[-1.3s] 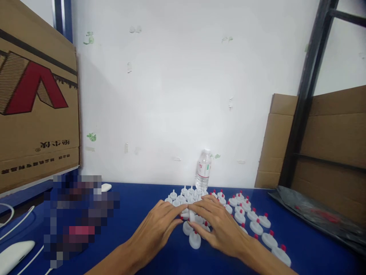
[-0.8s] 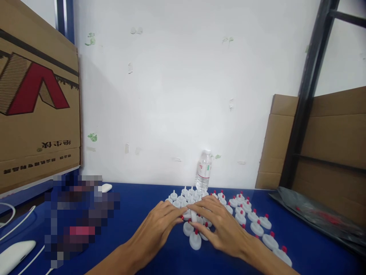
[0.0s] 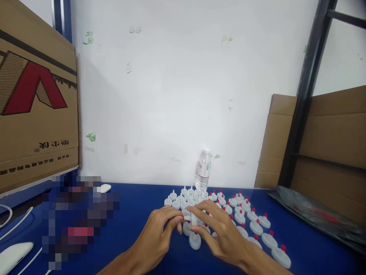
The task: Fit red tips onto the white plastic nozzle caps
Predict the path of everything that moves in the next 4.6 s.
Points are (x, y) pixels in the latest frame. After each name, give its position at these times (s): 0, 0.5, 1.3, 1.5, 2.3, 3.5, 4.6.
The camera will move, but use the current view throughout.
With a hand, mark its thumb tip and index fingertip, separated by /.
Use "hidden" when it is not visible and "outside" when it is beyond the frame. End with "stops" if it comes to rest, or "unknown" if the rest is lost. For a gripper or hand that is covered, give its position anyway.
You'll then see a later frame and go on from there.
white plastic nozzle cap: (194, 219) (189, 223) (262, 204) (263, 209) hidden hidden hidden
white plastic nozzle cap: (176, 204) (176, 204) (176, 204) (176, 204) (174, 212) (195, 207) (192, 213)
left hand: (182, 213)/(182, 234) (183, 215)/(179, 238) (166, 222)/(186, 206) (169, 219)/(185, 203) (172, 207)/(174, 212) (163, 217)/(164, 214) (161, 214)/(164, 216)
right hand: (195, 227)/(186, 210) (191, 230)/(183, 219) (262, 199)/(261, 199) (262, 205)/(264, 205) (248, 195)/(249, 193) (196, 213)/(192, 201) (193, 220)/(189, 208)

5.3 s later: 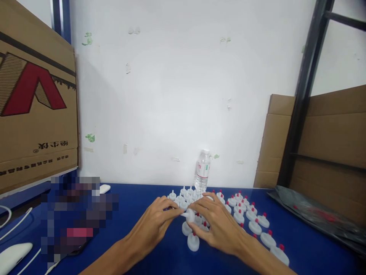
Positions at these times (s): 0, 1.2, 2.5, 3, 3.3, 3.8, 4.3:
white plastic nozzle cap: (190, 215) (192, 213) (200, 206) (248, 181) (257, 198) (254, 205) (254, 205)
small red tip: (179, 213) (185, 213) hidden (240, 179) (257, 192) (255, 200) hidden
left hand: (176, 213)/(188, 214) (181, 215)/(192, 213) (175, 208)/(182, 208) (156, 196)/(158, 202) (159, 203)/(159, 209) (159, 210)/(161, 212) (164, 203)/(166, 204)
right hand: (191, 222)/(186, 211) (192, 220)/(188, 208) (202, 205)/(193, 199) (242, 180)/(243, 180) (258, 195)/(258, 195) (251, 191)/(256, 200) (247, 188)/(255, 201)

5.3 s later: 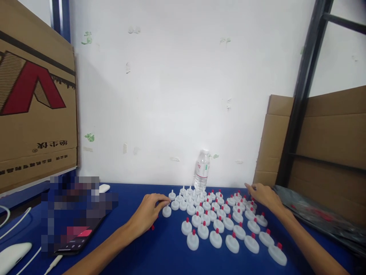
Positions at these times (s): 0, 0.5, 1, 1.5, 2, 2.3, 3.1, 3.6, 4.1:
white plastic nozzle cap: (166, 211) (168, 215) (172, 219) (174, 219) (190, 215) (193, 218) (191, 216) (188, 219) (223, 179)
small red tip: hidden hidden (171, 210) (174, 211) (180, 213) (181, 219) (178, 214) (200, 192) (217, 176)
left hand: (170, 199)/(175, 203) (172, 202)/(174, 210) (175, 206)/(174, 215) (176, 212)/(177, 216) (185, 213)/(182, 218) (189, 218)/(181, 229) (187, 213)/(178, 224) (181, 212)/(174, 233) (164, 199)/(168, 204)
right hand: (246, 184)/(251, 195) (245, 183)/(250, 194) (245, 183)/(249, 194) (244, 176)/(245, 182) (188, 225)/(183, 210) (194, 225)/(186, 211) (188, 224)/(184, 209) (185, 227)/(182, 216) (220, 180)/(218, 177)

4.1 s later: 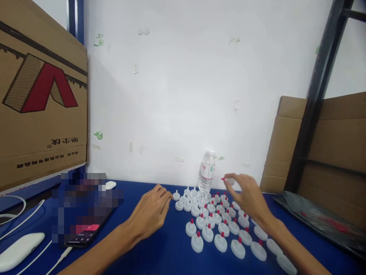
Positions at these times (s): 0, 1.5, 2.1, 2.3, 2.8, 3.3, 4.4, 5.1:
white plastic nozzle cap: (179, 205) (188, 207) (205, 204) (204, 205) (200, 220) (196, 224) (259, 188) hidden
small red tip: hidden hidden hidden (156, 218) (181, 214) (185, 222) (253, 185) hidden
small red tip: hidden hidden hidden hidden hidden hidden (162, 213) (175, 217)
left hand: (170, 198)/(173, 204) (182, 204)/(184, 206) (155, 226)/(163, 222) (157, 227)/(161, 227) (185, 216)/(187, 214) (190, 221)/(187, 232) (157, 221)/(152, 230) (174, 218)/(172, 223)
right hand: (227, 183)/(225, 180) (220, 191)/(215, 181) (203, 208)/(201, 199) (202, 210)/(200, 200) (196, 227)/(199, 218) (192, 234)/(193, 224) (254, 186)/(255, 186) (259, 188)/(263, 197)

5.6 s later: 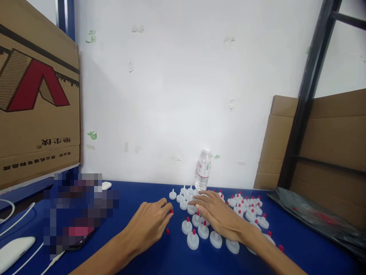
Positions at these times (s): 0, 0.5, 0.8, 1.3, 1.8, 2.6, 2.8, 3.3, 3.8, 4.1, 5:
white plastic nozzle cap: (192, 209) (197, 209) (193, 219) (186, 223) (193, 203) (207, 204) (207, 204) hidden hidden hidden hidden
small red tip: (172, 212) (177, 210) (182, 216) (183, 219) (192, 197) hidden hidden hidden hidden hidden hidden
white plastic nozzle cap: hidden hidden hidden hidden hidden (198, 209) (198, 209) (199, 206) (192, 215) (191, 214) (207, 191)
small red tip: hidden hidden hidden hidden hidden (173, 218) (175, 216) (179, 211) (182, 212) (182, 214) (206, 183)
left hand: (170, 211)/(171, 215) (175, 210)/(178, 212) (180, 217)/(183, 220) (179, 217)/(177, 233) (167, 222)/(160, 229) (170, 219)/(173, 224) (173, 219)/(178, 224) (177, 213)/(184, 207) (180, 214)/(187, 212) (181, 213)/(186, 212) (162, 206)/(165, 208)
right hand: (197, 208)/(188, 206) (194, 214)/(189, 209) (188, 232)/(184, 214) (188, 227)/(181, 230) (198, 209)/(188, 200) (207, 197)/(200, 195) (207, 199)/(199, 195) (199, 208)/(196, 204) (193, 226)/(185, 215) (194, 222)/(188, 211) (209, 192)/(200, 186)

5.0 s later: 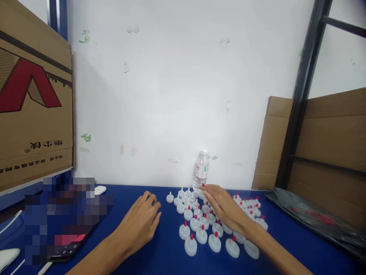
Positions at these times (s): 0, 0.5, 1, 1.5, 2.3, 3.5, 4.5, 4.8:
white plastic nozzle cap: (204, 194) (204, 202) hidden hidden hidden hidden hidden hidden
white plastic nozzle cap: hidden hidden hidden hidden (177, 201) (169, 201) (204, 181) (206, 191)
small red tip: hidden hidden hidden hidden (159, 198) (163, 200) (200, 179) (205, 186)
left hand: (158, 211)/(161, 212) (155, 217)/(156, 217) (152, 217)/(156, 220) (151, 217)/(159, 219) (162, 200)/(167, 192) (164, 200)/(168, 205) (153, 203)/(154, 211) (153, 202)/(150, 211)
right hand: (206, 195)/(197, 189) (204, 202)/(196, 196) (206, 197)/(198, 191) (202, 186)/(210, 203) (176, 210)/(167, 192) (173, 201)/(159, 186) (202, 181)/(201, 179) (201, 189)/(204, 188)

